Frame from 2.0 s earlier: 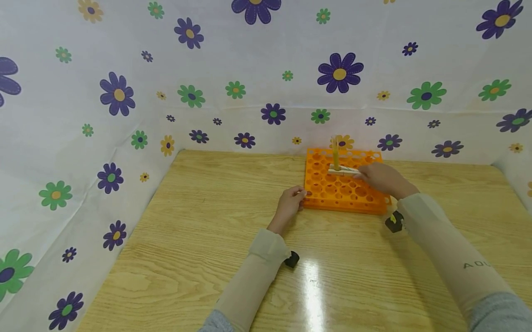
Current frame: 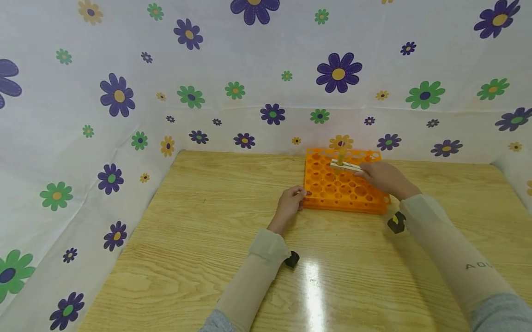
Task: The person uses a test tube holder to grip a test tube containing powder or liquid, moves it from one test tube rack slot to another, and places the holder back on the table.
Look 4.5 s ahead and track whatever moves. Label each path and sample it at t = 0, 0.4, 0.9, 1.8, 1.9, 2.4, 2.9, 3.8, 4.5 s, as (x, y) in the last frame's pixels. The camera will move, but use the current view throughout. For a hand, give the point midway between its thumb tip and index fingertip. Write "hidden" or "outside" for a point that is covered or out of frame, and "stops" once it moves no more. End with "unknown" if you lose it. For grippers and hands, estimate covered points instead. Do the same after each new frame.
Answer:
wooden test tube holder: (356, 169) (355, 168) (355, 167) (357, 165) (357, 164) (359, 161) (359, 155) (363, 140) (386, 144)
right hand: (346, 177) (346, 176) (345, 177) (349, 174) (350, 173) (349, 170) (351, 165) (356, 152) (378, 155)

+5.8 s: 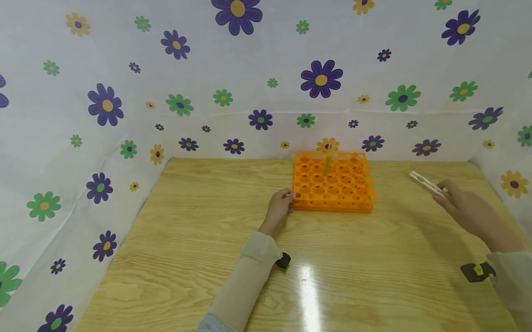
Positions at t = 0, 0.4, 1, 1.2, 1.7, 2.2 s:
wooden test tube holder: (434, 188) (439, 206) (445, 219) stops
right hand: (414, 191) (417, 207) (425, 225) stops

